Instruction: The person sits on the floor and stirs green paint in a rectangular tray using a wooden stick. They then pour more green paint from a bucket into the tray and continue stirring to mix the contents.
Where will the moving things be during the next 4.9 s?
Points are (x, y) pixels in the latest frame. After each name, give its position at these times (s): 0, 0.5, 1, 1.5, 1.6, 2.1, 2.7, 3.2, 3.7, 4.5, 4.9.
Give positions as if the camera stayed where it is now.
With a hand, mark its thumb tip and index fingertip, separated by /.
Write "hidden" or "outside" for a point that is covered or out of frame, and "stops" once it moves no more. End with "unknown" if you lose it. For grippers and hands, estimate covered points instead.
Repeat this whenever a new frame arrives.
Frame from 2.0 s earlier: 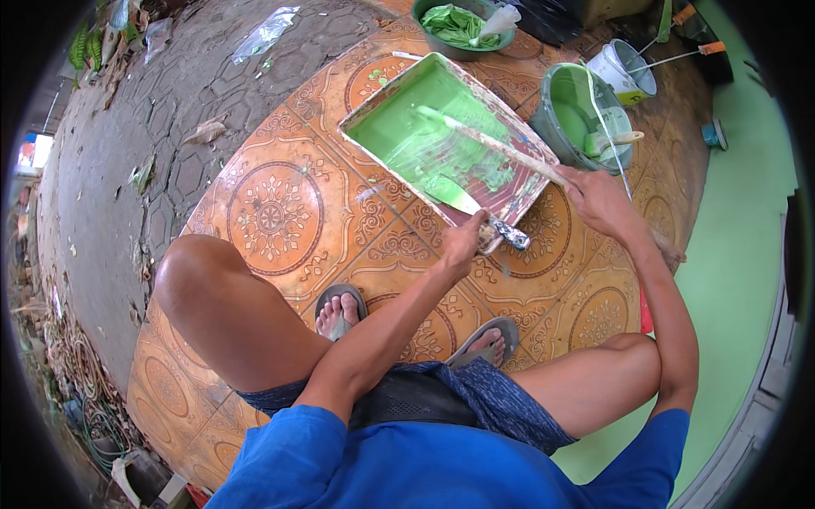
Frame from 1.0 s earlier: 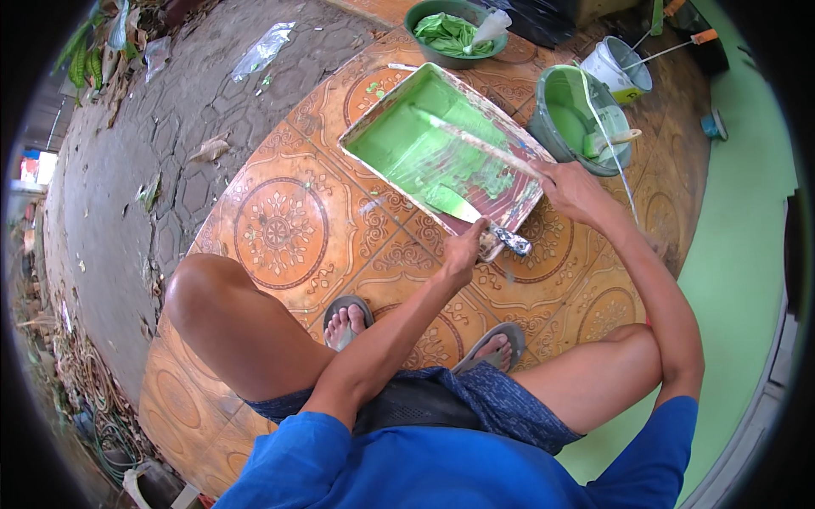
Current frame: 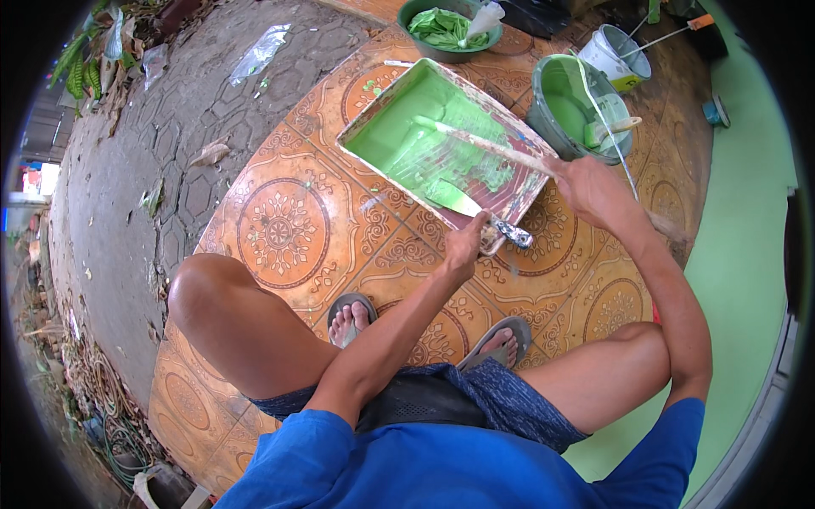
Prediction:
long wooden stirring stick: (545, 167) (568, 166) (554, 159) (528, 166) (521, 173) (545, 172) (574, 163) (557, 160) (555, 180) (552, 226) (559, 214)
right hand: (564, 178)/(552, 163) (578, 172)/(569, 159) (569, 163)/(559, 149) (540, 173)/(529, 160) (535, 181)/(522, 166) (560, 180)/(546, 166) (591, 169)/(580, 154) (568, 171)/(559, 154) (566, 187)/(552, 172) (578, 252)/(573, 246) (582, 238)/(576, 223)

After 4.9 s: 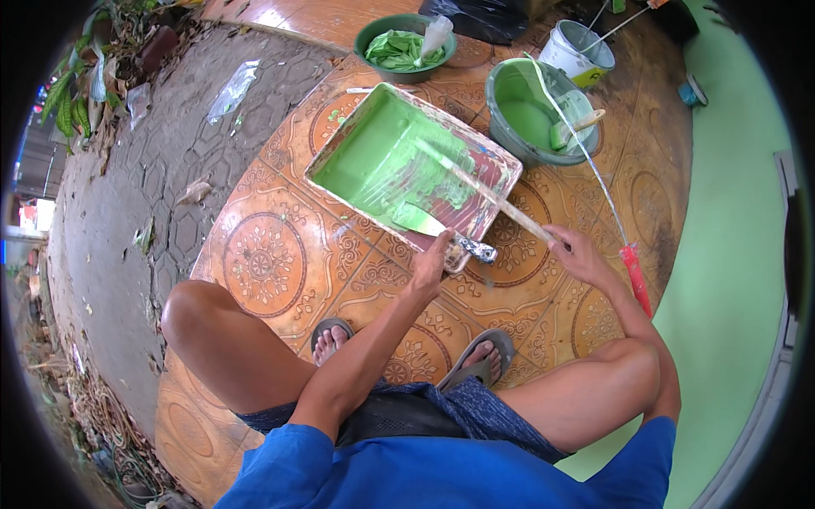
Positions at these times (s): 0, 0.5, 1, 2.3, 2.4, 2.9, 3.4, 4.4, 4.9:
long wooden stirring stick: (525, 220) (524, 210) (529, 184) (498, 180) (507, 173) (522, 176) (519, 188) (520, 246) (514, 245)
left hand: (450, 229)/(454, 242) (447, 231)/(447, 240) (450, 230)/(453, 242) (454, 229)/(458, 239) (454, 226)/(460, 240) (454, 226)/(461, 239) (453, 227)/(460, 240) (447, 235)/(445, 242) (449, 283)/(436, 290)
right hand: (551, 242)/(544, 227) (543, 227)/(535, 209) (544, 194)/(536, 177) (513, 190)/(505, 176) (521, 182)/(515, 167) (539, 181)/(532, 166) (538, 199)/(530, 181) (548, 278)/(550, 262) (538, 286)/(543, 265)

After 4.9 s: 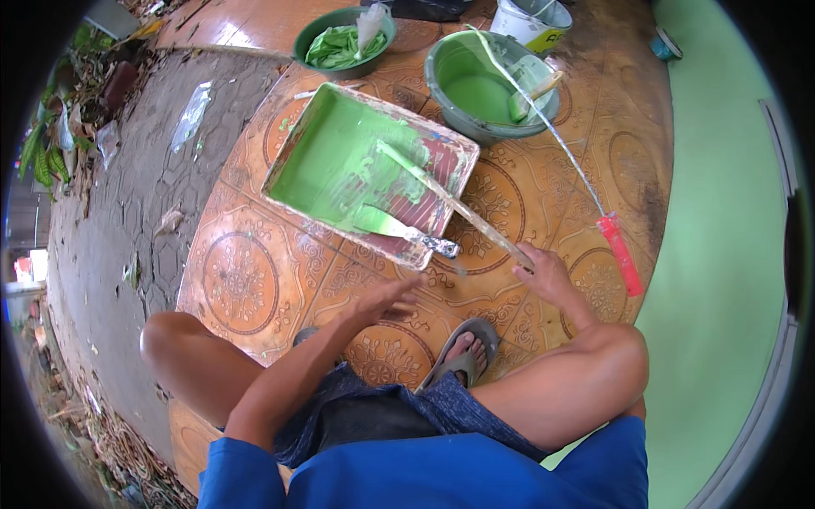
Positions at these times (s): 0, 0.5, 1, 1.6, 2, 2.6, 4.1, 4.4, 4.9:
long wooden stirring stick: (485, 229) (489, 225) (495, 231) (492, 222) (609, 104) (607, 22) stops
grey-green paint bucket: (492, 85) (492, 85) (492, 85) (492, 85) (492, 85) (492, 85) (489, 70) (456, 92) (423, 95)
long paint roller with red handle: (564, 148) (564, 148) (564, 148) (564, 148) (564, 148) (564, 148) (603, 124) (580, 129) (544, 111)
left hand: (419, 278)/(411, 285) (414, 275)/(402, 284) (419, 283)/(407, 290) (422, 281)/(412, 287) (423, 271)/(419, 276) (456, 157)/(437, 161) (467, 112)/(453, 98) (424, 145)/(416, 132) (386, 153)/(386, 140)
right hand: (516, 269)/(519, 246) (512, 264)/(516, 253) (520, 271)/(523, 260) (525, 274)/(528, 264) (625, 164)/(624, 145) (582, 36)/(591, 19) (567, 76)/(573, 60) (538, 76)/(545, 57) (497, 57)/(512, 34)

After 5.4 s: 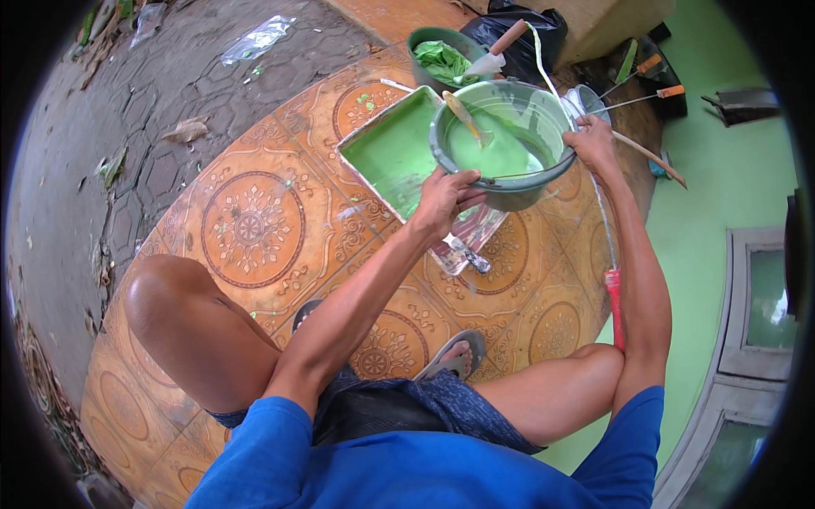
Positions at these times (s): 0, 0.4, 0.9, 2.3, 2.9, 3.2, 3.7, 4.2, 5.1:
grey-green paint bucket: (503, 141) (495, 136) (539, 150) (551, 236) (556, 234) (556, 233) (576, 204) (553, 151) (506, 120)
long paint roller with red handle: (596, 188) (591, 184) (612, 224) (579, 280) (576, 288) (583, 286) (619, 268) (617, 225) (595, 171)
paintbrush with wooden handle: (467, 121) (467, 121) (467, 121) (549, 209) (537, 246) (533, 249) (555, 229) (535, 180) (489, 149)
left hand: (475, 171)/(469, 165) (466, 164)/(460, 159) (522, 176)/(512, 165) (560, 205)/(559, 190) (533, 259)/(530, 247) (534, 258)/(527, 252) (558, 235)/(550, 227) (539, 185)/(528, 180) (485, 150)/(477, 152)
right hand: (565, 137)/(577, 123) (558, 132)/(570, 119) (591, 181)/(600, 170) (577, 273)/(583, 276) (576, 270)/(580, 260) (582, 267)/(586, 255) (616, 236)/(618, 220) (605, 169)/(607, 160) (562, 113)/(562, 103)

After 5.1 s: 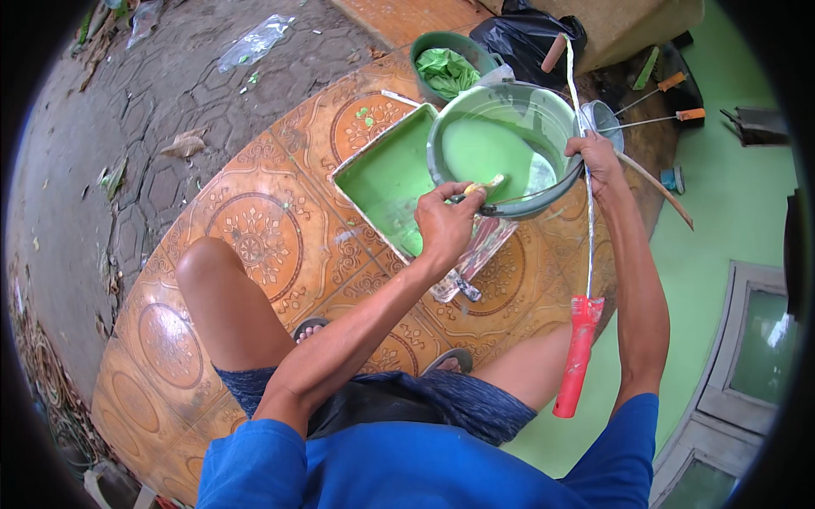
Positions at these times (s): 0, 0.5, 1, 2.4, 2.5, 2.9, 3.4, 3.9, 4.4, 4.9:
grey-green paint bucket: (506, 150) (506, 153) (512, 155) (539, 157) (540, 157) (550, 157) stops
paintbrush with wooden handle: (484, 187) (483, 185) (484, 184) (547, 181) (549, 180) (550, 184) stops
left hand: (479, 191)/(471, 189) (477, 194)/(469, 193) (485, 194)/(477, 194) (540, 191)/(532, 180) (544, 192)/(535, 180) (549, 198)/(543, 186) (548, 205)/(540, 181) (370, 224)/(349, 231) (342, 238)/(333, 261) (370, 225)/(389, 234)
right hand: (565, 148)/(567, 135) (565, 146)/(569, 136) (575, 156)/(579, 145) (573, 177)/(572, 185) (573, 181)/(573, 192) (590, 203)/(591, 207) (580, 203)/(582, 205) (570, 206)/(574, 206) (629, 169)/(635, 164) (658, 186)/(654, 180)

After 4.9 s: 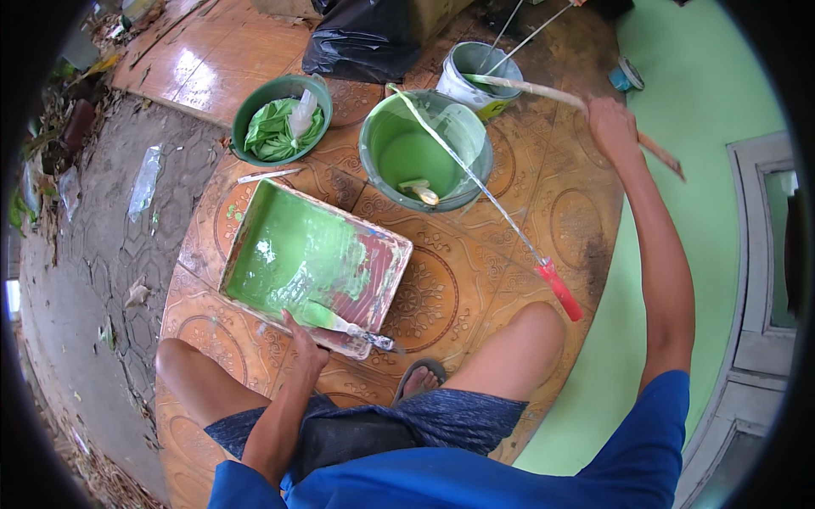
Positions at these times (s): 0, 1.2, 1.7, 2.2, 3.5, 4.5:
long wooden stirring stick: (583, 104) (396, 252) (366, 308) (372, 279) (387, 257) (378, 263)
left hand: (281, 310)/(314, 301) (339, 314)/(339, 311) (341, 315)/(344, 312) (314, 309)/(333, 308) (336, 320)/(335, 318) (337, 319)/(339, 319)
right hand: (592, 111)/(586, 103) (426, 280)/(413, 255) (405, 322)/(388, 302) (404, 302)/(387, 283) (414, 282)/(403, 260) (408, 284)/(394, 263)

